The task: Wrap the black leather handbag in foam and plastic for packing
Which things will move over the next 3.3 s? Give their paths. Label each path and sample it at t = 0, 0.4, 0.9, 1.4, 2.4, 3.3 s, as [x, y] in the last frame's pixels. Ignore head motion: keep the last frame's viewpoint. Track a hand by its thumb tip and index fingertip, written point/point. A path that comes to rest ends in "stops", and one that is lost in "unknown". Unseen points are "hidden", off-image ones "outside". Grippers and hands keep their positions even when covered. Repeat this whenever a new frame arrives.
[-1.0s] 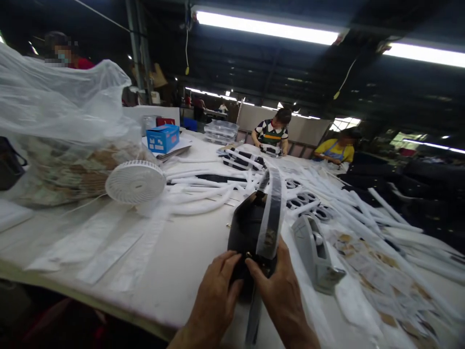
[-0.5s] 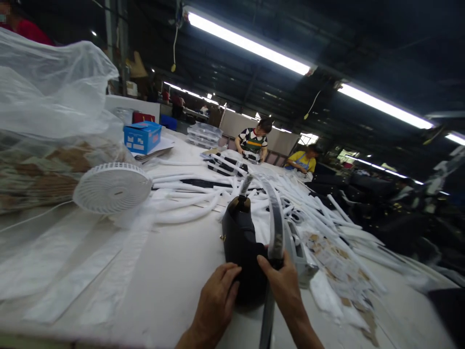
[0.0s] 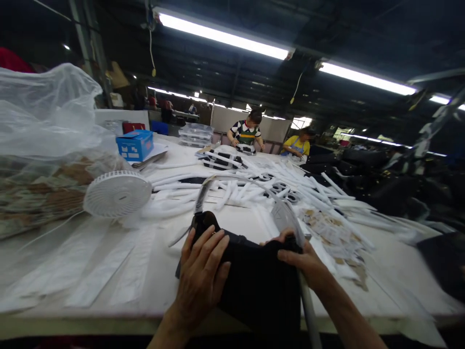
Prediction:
black leather handbag: [251, 276] [245, 279] [252, 311] [247, 310] [236, 260] [236, 263]
left hand: [224, 259]/[231, 241] [239, 251]/[229, 258] [242, 277]/[236, 287] [248, 268]/[244, 277] [229, 231]/[228, 227] [233, 244]/[229, 251]
right hand: [281, 253]/[284, 243] [272, 232]/[271, 225] [250, 254]/[243, 254] [251, 277]/[222, 251] [242, 256]/[239, 239] [241, 248]/[234, 246]

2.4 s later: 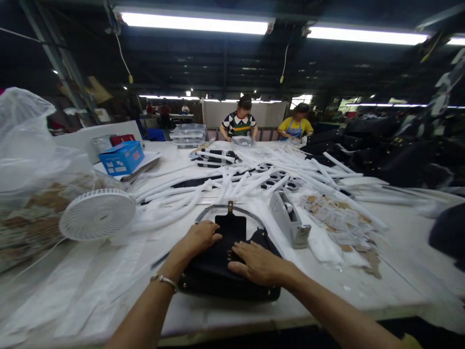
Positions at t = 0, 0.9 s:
left hand: [218, 236]/[219, 230] [220, 251]/[219, 258]
right hand: [228, 265]/[228, 244] [230, 254]/[223, 252]

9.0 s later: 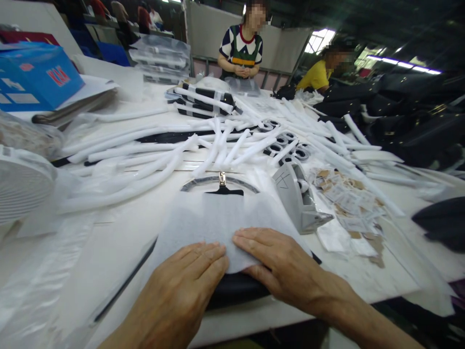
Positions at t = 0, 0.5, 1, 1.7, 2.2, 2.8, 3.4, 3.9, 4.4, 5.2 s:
black leather handbag: [231, 288] [231, 288] [231, 288] [231, 288] [231, 288] [231, 288] [231, 288] [231, 288] [231, 288] [229, 276]
white foam sheet: [224, 235] [225, 247] [227, 248] [227, 240] [225, 241] [226, 240] [227, 245] [230, 241] [234, 246] [229, 246]
left hand: [210, 271]/[232, 263] [205, 302]/[230, 289] [239, 309]/[235, 279] [225, 298]/[238, 268] [210, 292]/[232, 266] [226, 292]/[236, 268] [216, 299]/[229, 296] [237, 296]/[238, 267] [226, 250]/[231, 244] [224, 239]/[212, 220]
right hand: [248, 262]/[234, 241] [249, 330]/[237, 255] [244, 318]/[235, 253] [242, 307]/[232, 258] [233, 309]/[228, 253] [240, 298]/[229, 258] [241, 305]/[235, 286] [239, 314]/[233, 269] [245, 250]/[230, 238] [230, 235]/[235, 218]

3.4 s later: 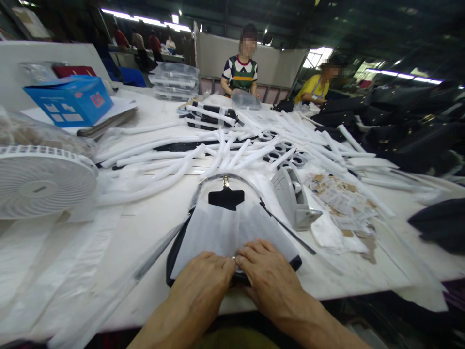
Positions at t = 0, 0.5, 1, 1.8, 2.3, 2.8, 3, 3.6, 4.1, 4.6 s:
black leather handbag: [235, 271] [235, 271] [235, 271] [231, 259] [231, 260] [231, 264] [232, 267] [233, 266] [233, 270] [231, 266]
left hand: [219, 279]/[230, 278] [236, 267]/[238, 248] [229, 239]/[233, 235] [227, 229]/[217, 215] [226, 218]/[211, 220] [228, 223]/[210, 222] [228, 226]/[211, 224] [217, 216]/[211, 218] [231, 237]/[234, 223] [230, 234]/[228, 226]
right hand: [241, 284]/[235, 269] [239, 289]/[234, 252] [242, 230]/[231, 224] [231, 226]/[236, 214] [232, 218]/[243, 217] [230, 221]/[243, 219] [232, 227]/[245, 222] [241, 216]/[248, 212] [243, 212]/[244, 205] [241, 198]/[239, 190]

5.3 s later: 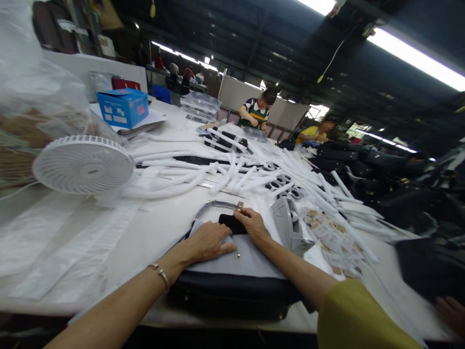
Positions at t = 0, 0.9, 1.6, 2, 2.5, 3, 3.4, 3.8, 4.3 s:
white foam sheet: [237, 256] [227, 260] [226, 266] stops
left hand: [234, 244]/[231, 237] [222, 236]/[218, 230] [239, 299]/[249, 286] [234, 300]/[245, 288] [233, 298]/[241, 292] [234, 289]/[243, 280] [233, 295]/[243, 285] stops
right hand: [236, 212]/[234, 213] [244, 255]/[236, 254] [248, 279]/[240, 270] [246, 279]/[239, 250] [241, 285]/[236, 262] [243, 276]/[237, 273] stops

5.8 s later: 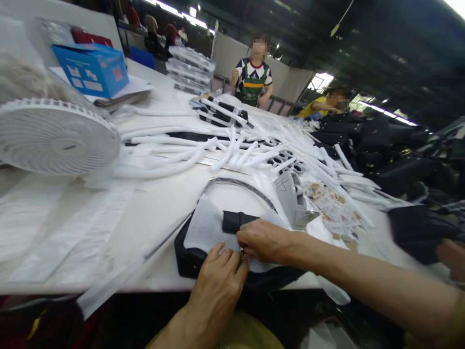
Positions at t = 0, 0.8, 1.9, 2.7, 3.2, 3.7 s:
black leather handbag: [236, 250] [244, 244] [234, 217] [228, 216] [238, 208] [231, 222]
white foam sheet: [229, 239] [239, 231] [228, 213] [223, 208] [233, 199] [224, 210]
left hand: [238, 266]/[249, 254] [190, 247]/[210, 237] [215, 227]/[224, 221] [187, 231]/[207, 218] unknown
right hand: [245, 250]/[245, 251] [273, 264]/[266, 251] [246, 228]/[236, 221] [257, 228]/[249, 222] [254, 227]/[249, 221] [257, 233]/[251, 222]

